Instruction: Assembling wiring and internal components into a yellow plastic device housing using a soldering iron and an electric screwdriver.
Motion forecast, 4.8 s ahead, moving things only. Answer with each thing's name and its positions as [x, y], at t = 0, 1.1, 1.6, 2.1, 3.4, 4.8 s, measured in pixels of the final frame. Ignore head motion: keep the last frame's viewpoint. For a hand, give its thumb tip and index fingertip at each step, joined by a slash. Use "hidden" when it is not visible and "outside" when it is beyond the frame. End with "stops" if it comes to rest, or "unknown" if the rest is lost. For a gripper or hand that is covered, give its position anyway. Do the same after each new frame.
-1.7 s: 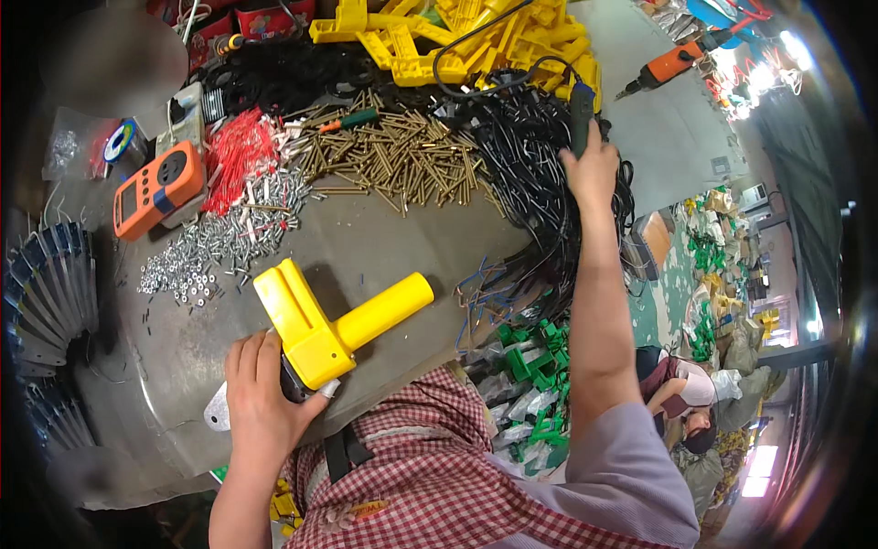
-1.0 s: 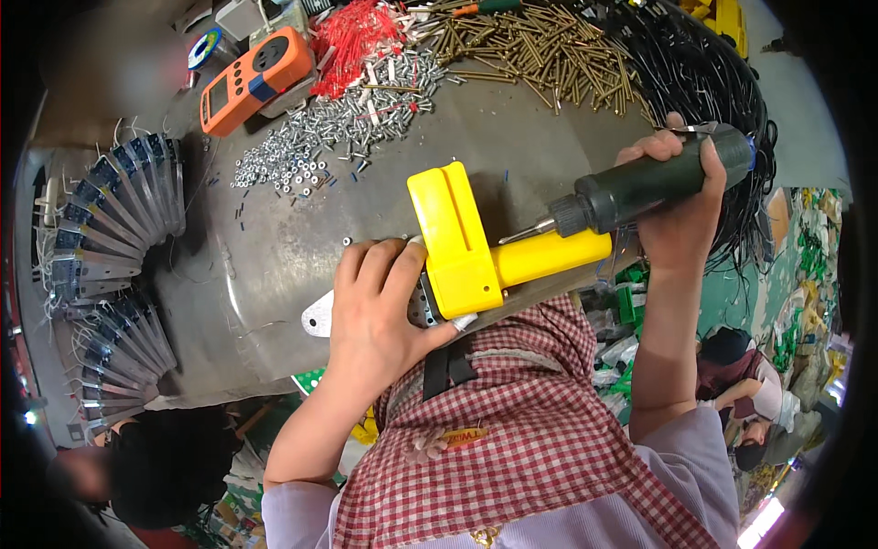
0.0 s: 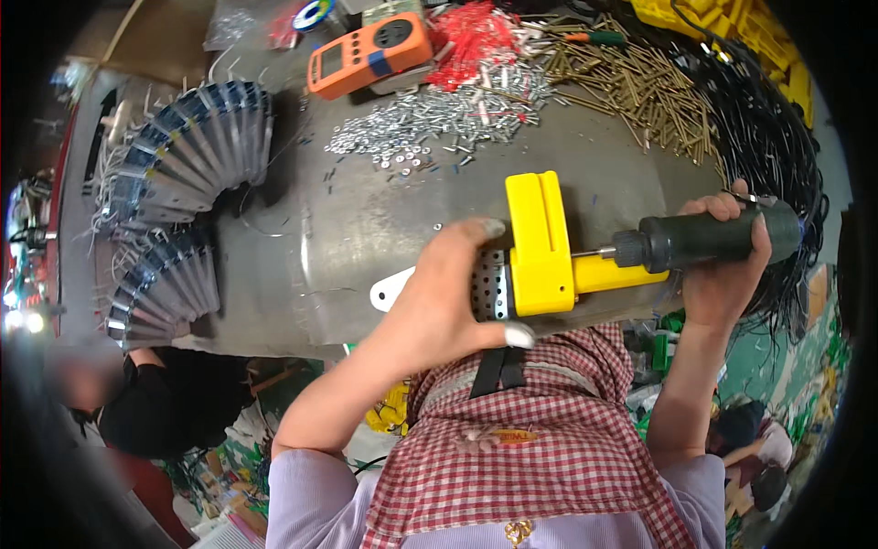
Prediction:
yellow plastic housing with metal heating plate: [540, 274] [530, 278] [530, 270] [533, 270] [532, 271] [532, 259]
dark green electric screwdriver: [702, 237] [684, 242] [690, 233] hidden [696, 228] [703, 262]
left hand: [514, 320]/[493, 239] [461, 276]/[452, 273] [471, 274]/[463, 246] [461, 270]/[472, 254] [471, 275]/[474, 259] [505, 291]/[486, 215]
right hand: [759, 224]/[739, 182] [741, 228]/[721, 192] [751, 222]/[734, 183] unknown

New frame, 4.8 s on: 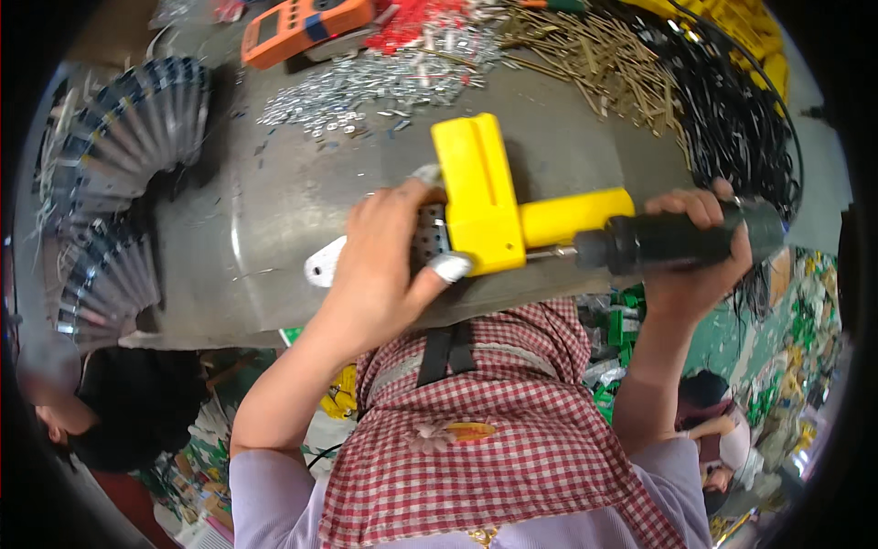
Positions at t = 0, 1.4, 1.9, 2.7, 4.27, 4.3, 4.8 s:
yellow plastic housing with metal heating plate: [483, 231] [487, 234] [495, 229] [499, 227] [448, 245] stops
dark green electric screwdriver: [672, 240] [669, 247] [666, 244] [669, 245] hidden hidden [788, 121]
small steel nut: [369, 195] [446, 273] hidden hidden hidden hidden hidden
left hand: [454, 266]/[432, 182] [427, 289]/[423, 280] [425, 281]/[430, 265] [438, 284]/[438, 266] [627, 322]/[647, 134] [651, 335]/[677, 108] [478, 193]/[524, 158]

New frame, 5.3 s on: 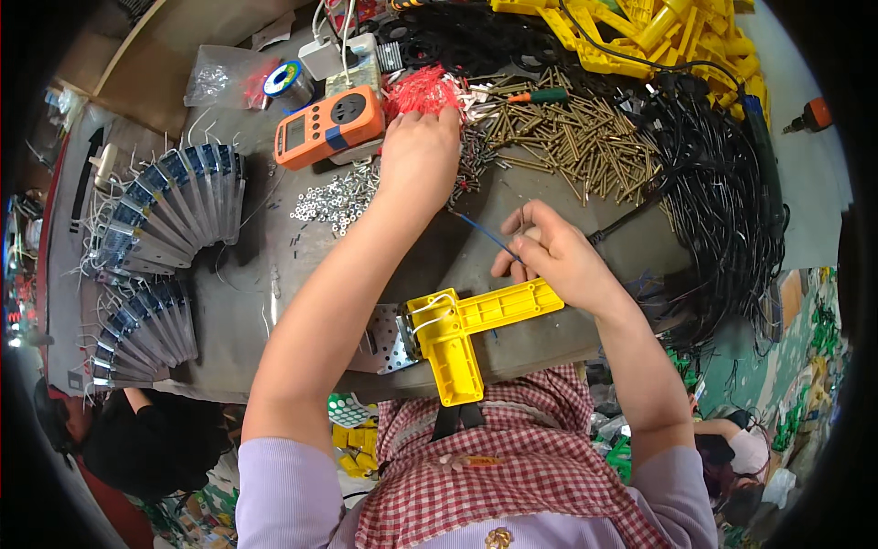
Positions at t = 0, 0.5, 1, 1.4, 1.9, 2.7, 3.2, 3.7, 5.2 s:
black power cord with blue and brown leads: [604, 233] [608, 235] [598, 244] [590, 244] [608, 235] [608, 247] [600, 256] [601, 245] [616, 192]
white insulating sleeve: hidden [419, 238] [442, 259] [458, 278] [476, 283] [501, 290] [496, 299] hidden hidden
white insulating sleeve: hidden hidden hidden hidden hidden [436, 244] [447, 264] [498, 278] hidden
left hand: [449, 147]/[448, 129] [440, 240]/[437, 230] [452, 272]/[446, 249] [466, 286]/[457, 270] [493, 260]/[496, 241] [448, 252]/[445, 231] [456, 273]/[453, 251] [466, 290]/[467, 268] [164, 399]/[175, 365]
right hand: [517, 239]/[501, 231] [507, 259]/[501, 249] [496, 276]/[497, 264] [495, 281]/[496, 275] [521, 264]/[501, 233] [511, 267]/[515, 256] [505, 277]/[509, 268] [523, 274]/[513, 235] [609, 224]/[597, 233]

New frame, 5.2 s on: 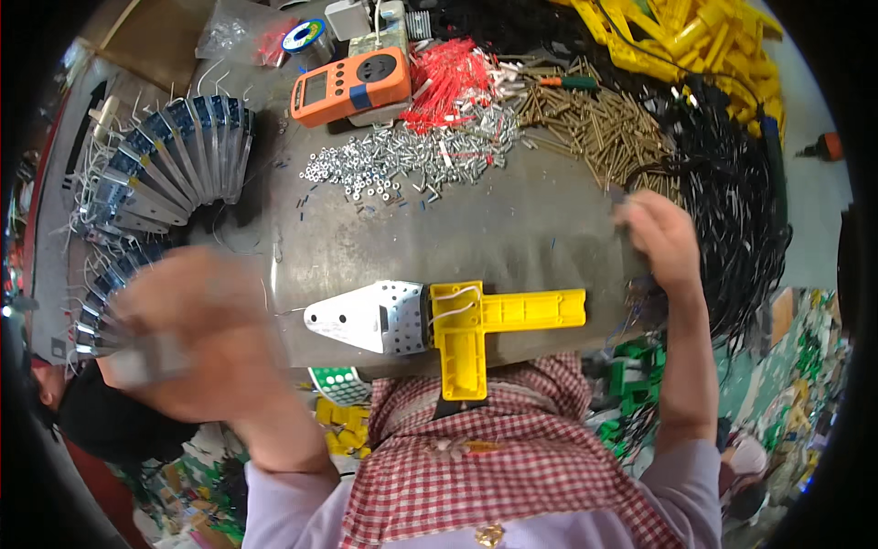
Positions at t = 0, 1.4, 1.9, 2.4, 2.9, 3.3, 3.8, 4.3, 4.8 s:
black power cord with blue and brown leads: [634, 181] [639, 190] [592, 222] [593, 212] [570, 212] [567, 211] [593, 204] [590, 204] [572, 210]
indicator light with red wires: hidden [521, 204] [467, 251] [471, 269] [475, 262] [479, 266] [470, 247] [466, 241] [460, 245]
left hand: [151, 374]/[165, 335] [488, 222]/[486, 183] [439, 267]/[433, 253] [453, 281]/[449, 266] [454, 279]/[447, 263] [454, 279]/[452, 263] [453, 270]/[439, 259] [444, 260]/[441, 234] [455, 266]/[432, 235]
right hand: [625, 211]/[612, 219] [535, 214]/[529, 204] [494, 275]/[492, 262] [491, 266]/[487, 256] [484, 269]/[478, 251] [487, 267]/[487, 256] [497, 245]/[498, 228] [491, 250]/[488, 240] [467, 249]/[468, 241]

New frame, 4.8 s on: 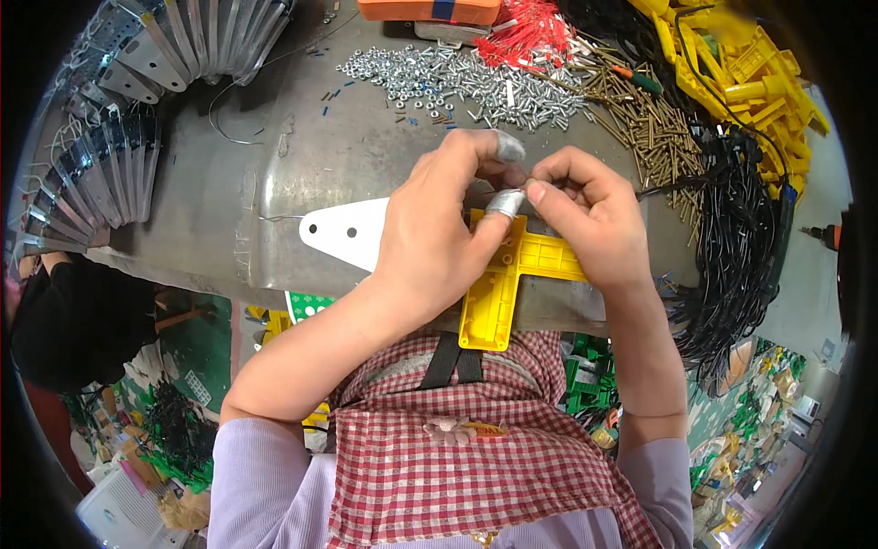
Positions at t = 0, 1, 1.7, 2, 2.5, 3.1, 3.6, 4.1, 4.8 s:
yellow plastic housing with metal heating plate: [497, 262] [497, 262] [497, 262] [501, 241] [507, 246] stops
indicator light with red wires: [523, 187] [542, 184] [515, 189] [451, 175] [452, 197] [495, 172] [500, 171] stops
left hand: [511, 207]/[503, 163] [498, 197]/[529, 130] [493, 196]/[489, 112] [408, 219]/[398, 156] [434, 178]/[457, 146] [475, 230]/[490, 206] [480, 247]/[502, 224] [491, 231]/[491, 212] [501, 228]/[495, 211]
right hand: [527, 193]/[527, 186] [533, 198]/[533, 197] [529, 196]/[532, 183] [533, 181]/[534, 172] [513, 173]/[513, 166] [530, 268]/[533, 252] [539, 236]/[545, 229] [537, 166]/[534, 143] [558, 151]/[547, 130]

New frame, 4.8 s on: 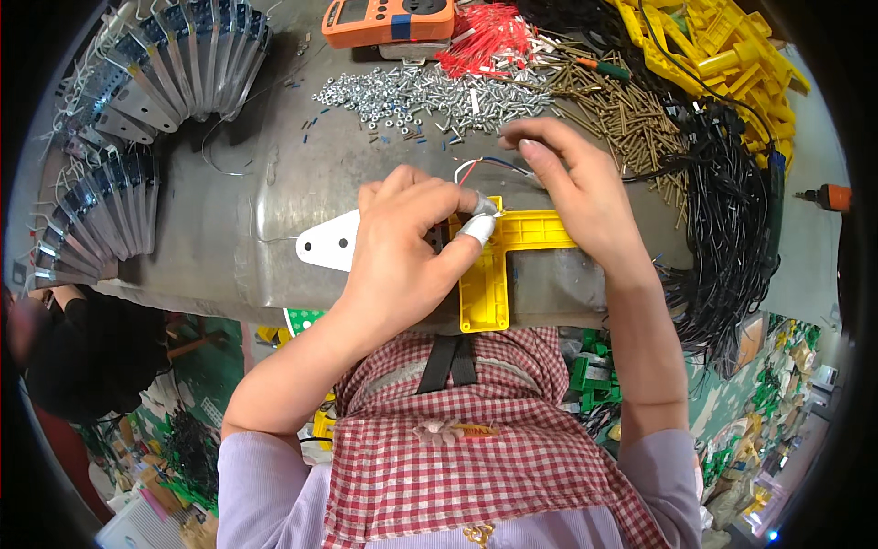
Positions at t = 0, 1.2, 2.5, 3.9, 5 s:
black power cord with blue and brown leads: [631, 178] [615, 187] [605, 182] stops
soldering iron with black and yellow handle: hidden hidden hidden outside [574, 50]
indicator light with red wires: [466, 173] [478, 180] hidden [453, 233] [453, 233]
thin solder wire: [217, 169] [217, 169] [217, 169] [272, 144] [300, 142]
left hand: [475, 231]/[467, 216] [478, 232]/[474, 213] [474, 208]/[488, 154] [411, 170]/[406, 149] [435, 186]/[441, 154]
right hand: [522, 151]/[512, 132] [511, 223]/[511, 206] [505, 200]/[503, 197] outside [600, 2]/[586, 15]

